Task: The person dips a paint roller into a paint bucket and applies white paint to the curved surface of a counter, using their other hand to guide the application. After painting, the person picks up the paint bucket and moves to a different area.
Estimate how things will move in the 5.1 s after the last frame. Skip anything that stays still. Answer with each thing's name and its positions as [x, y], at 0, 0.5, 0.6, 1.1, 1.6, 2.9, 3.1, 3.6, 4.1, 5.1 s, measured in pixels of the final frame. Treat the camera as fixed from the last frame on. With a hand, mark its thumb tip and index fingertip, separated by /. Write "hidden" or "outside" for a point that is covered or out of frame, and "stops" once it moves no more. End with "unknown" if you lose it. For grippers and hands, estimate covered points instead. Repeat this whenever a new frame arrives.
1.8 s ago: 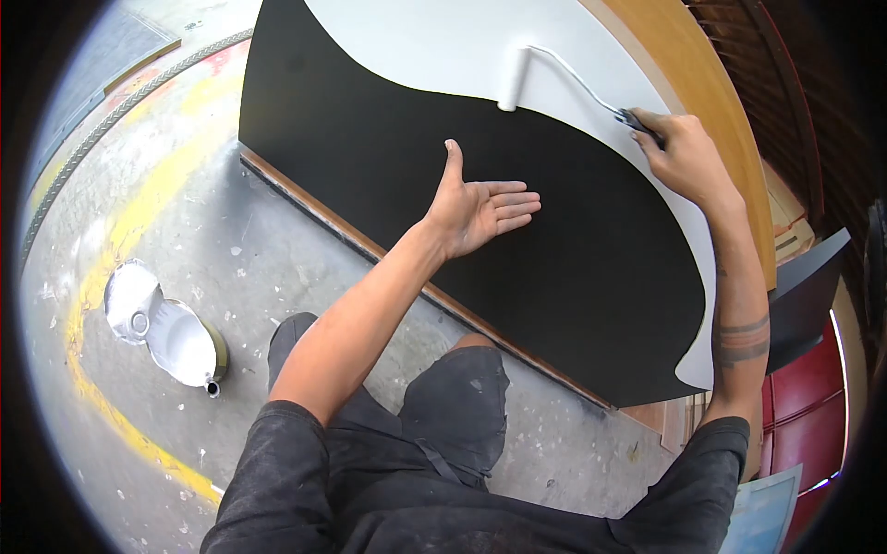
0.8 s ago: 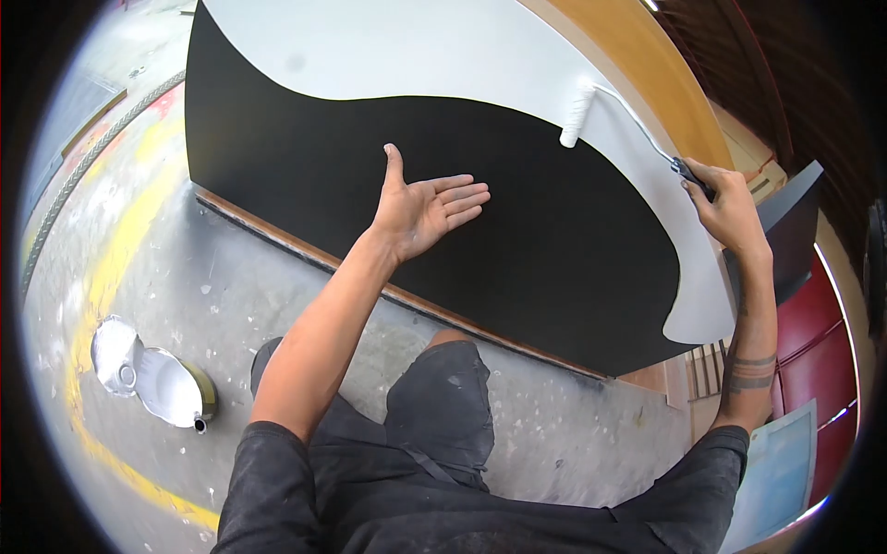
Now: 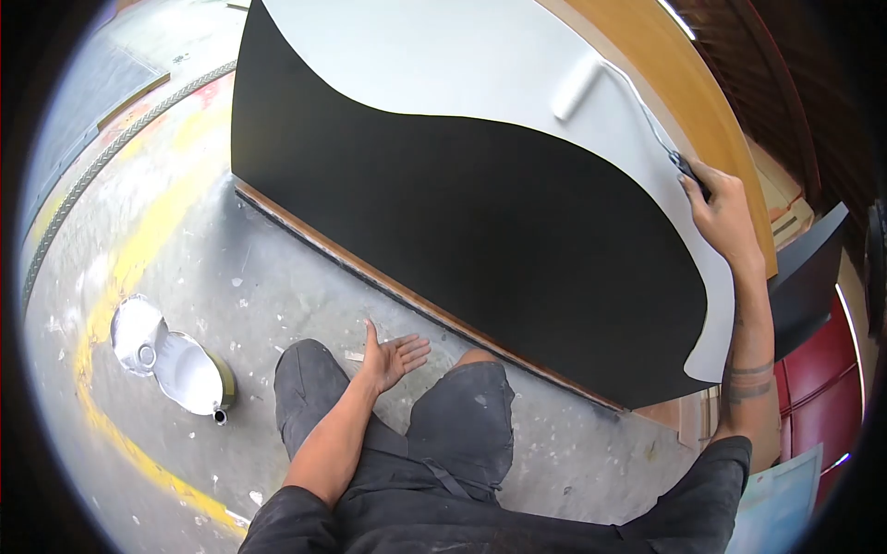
white paint roller with black handle: [639, 100] [562, 37] [568, 21] [634, 65] [545, 16] [647, 130] [676, 163] [697, 163] [608, 54] [710, 177]
left hand: [362, 318]/[417, 332] [371, 319]/[416, 344] [371, 319]/[416, 344] [374, 320]/[418, 346] [375, 321]/[420, 348] [382, 326]/[421, 355] stops
right hand: [687, 179]/[685, 160] [621, 107]/[621, 93] [621, 98]/[622, 85] [682, 142]/[680, 126] [603, 85]/[602, 72] [688, 209]/[687, 192] [709, 240]/[709, 222] [722, 244]/[722, 226] [656, 138]/[655, 124] [733, 250]/[733, 231]

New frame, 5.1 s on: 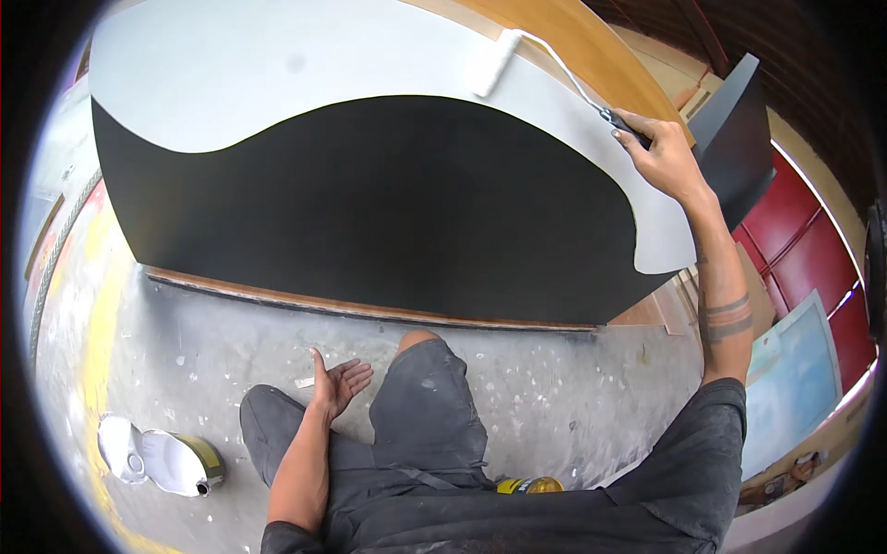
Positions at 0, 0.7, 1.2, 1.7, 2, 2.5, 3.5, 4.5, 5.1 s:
white paint roller with black handle: [563, 66] [649, 150] [671, 179] [625, 133] [651, 154] [643, 137] [647, 165] [561, 85] [379, 42]
right hand: [621, 133]/[614, 114] [678, 208]/[677, 190] [692, 233]/[693, 217] [660, 192]/[658, 175] [677, 210]/[677, 192] [667, 197]/[667, 178] [674, 219]/[674, 201] [614, 146]/[608, 126] [473, 67]/[453, 49]

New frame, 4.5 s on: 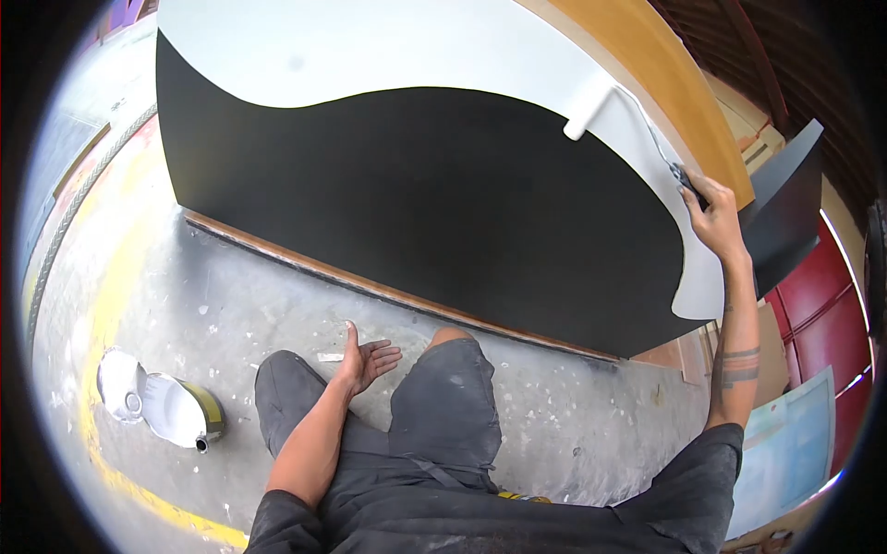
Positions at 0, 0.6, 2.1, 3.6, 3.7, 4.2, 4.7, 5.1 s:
white paint roller with black handle: [646, 119] [486, 38] [391, 43] [703, 200] [706, 208] [713, 213] [687, 148] [597, 60]
right hand: [685, 189]/[682, 169] [576, 85]/[559, 62] [482, 62]/[467, 50] [717, 259]/[719, 243] [720, 264]/[723, 249] [724, 266]/[727, 253] [712, 215]/[713, 197] [649, 137]/[645, 115]

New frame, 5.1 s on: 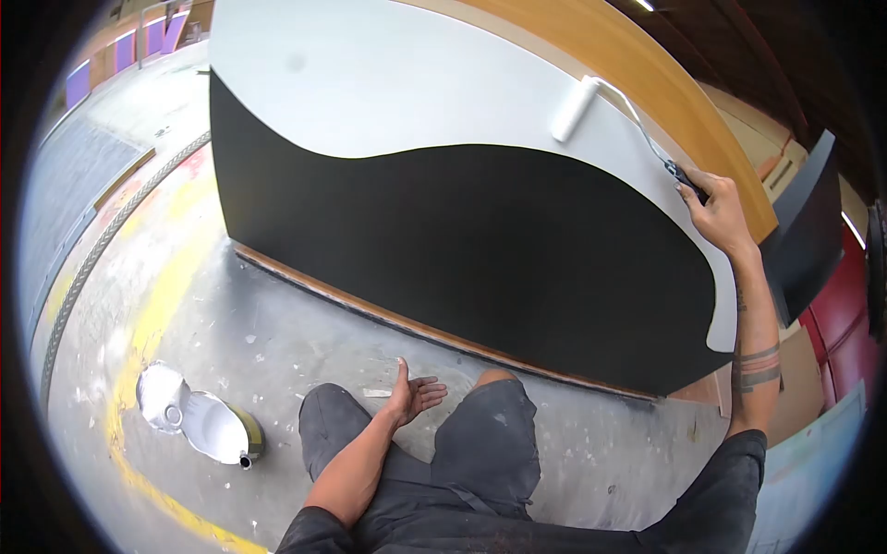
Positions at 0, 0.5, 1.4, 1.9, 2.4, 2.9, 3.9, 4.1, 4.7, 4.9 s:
white paint roller with black handle: [635, 115] [514, 43] [645, 265] [665, 339] [674, 392] [732, 470] [605, 521] [599, 517] [618, 512] [637, 525]
green and yellow can with gold lid: [580, 536] [580, 536] [580, 536] [580, 536] [580, 536] [580, 536] [563, 538] [571, 540] [572, 551] outside
left hand: [398, 357]/[435, 380] [396, 356]/[435, 377] [366, 391]/[375, 398] unknown
right hand: [683, 189]/[680, 166] [586, 109]/[579, 88] [634, 368]/[648, 344] unknown

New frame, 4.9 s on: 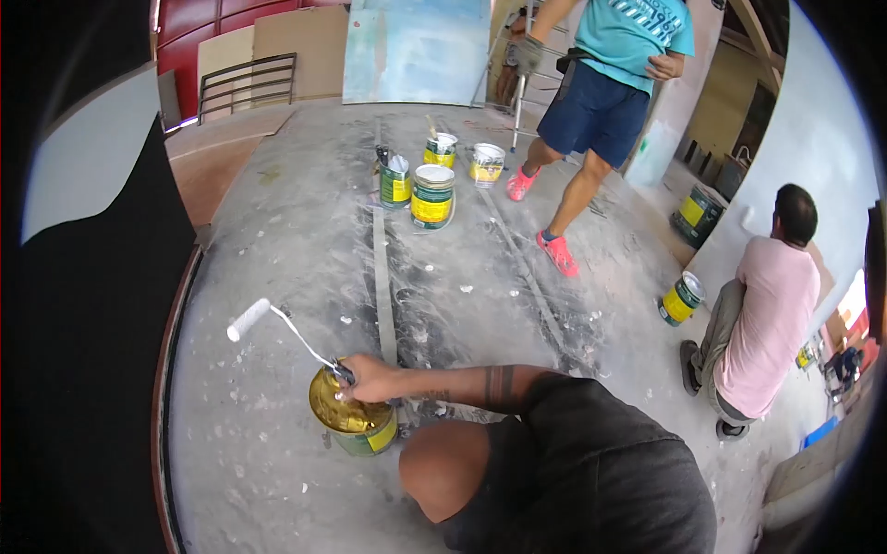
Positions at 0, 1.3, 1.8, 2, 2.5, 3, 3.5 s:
white paint roller with black handle: [297, 332] [440, 224] [435, 193] [430, 188] [427, 186] [414, 149] [204, 214]
cut-open can of white paint with raised lid: hidden outside outside outside outside [270, 543] [284, 547]
green and yellow can with gold lid: [355, 410] [438, 294] [435, 254] [432, 253] [433, 254] [437, 249] [449, 255]
left hand: [274, 468]/[287, 458] outside unknown
right hand: [338, 399]/[349, 390] [438, 263]/[444, 257] [433, 224]/[440, 223] [434, 224]/[441, 223] [439, 225]/[437, 222] [435, 195]/[432, 190] [255, 205]/[254, 200]

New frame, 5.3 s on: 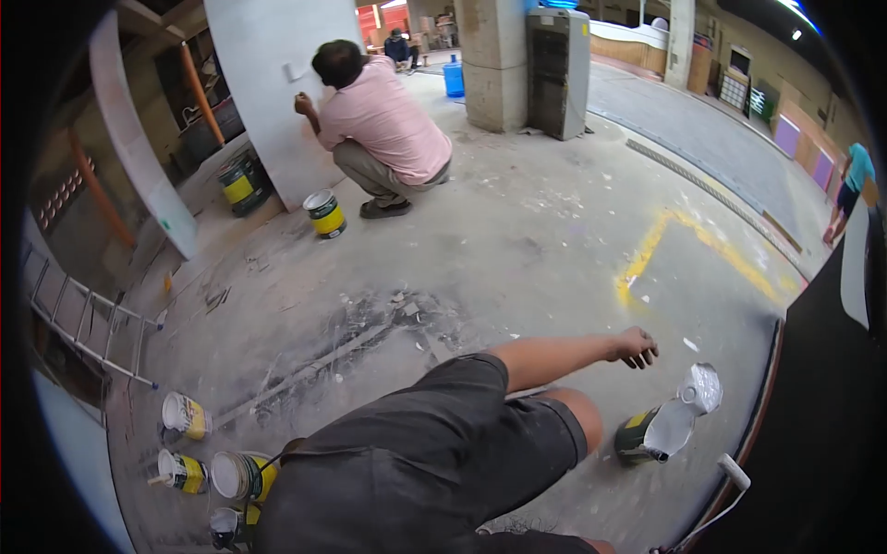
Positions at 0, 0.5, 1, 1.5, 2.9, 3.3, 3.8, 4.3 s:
white paint roller with black handle: [723, 511] [710, 485] [707, 468] [688, 448] [669, 451] stops
left hand: [657, 333]/[653, 347] [679, 305]/[672, 299] [725, 350]/[741, 347] [710, 326]/[702, 323] [698, 338]/[687, 334] [699, 339]/[687, 335] [698, 343]/[686, 339] [691, 353]/[687, 350]
right hand: [655, 545]/[663, 543] [652, 520]/[656, 515] [653, 510]/[658, 501] [661, 484]/[661, 485] [678, 444]/[671, 448] [677, 442]/[670, 445] [672, 444]/[666, 447] [670, 446]/[666, 452]

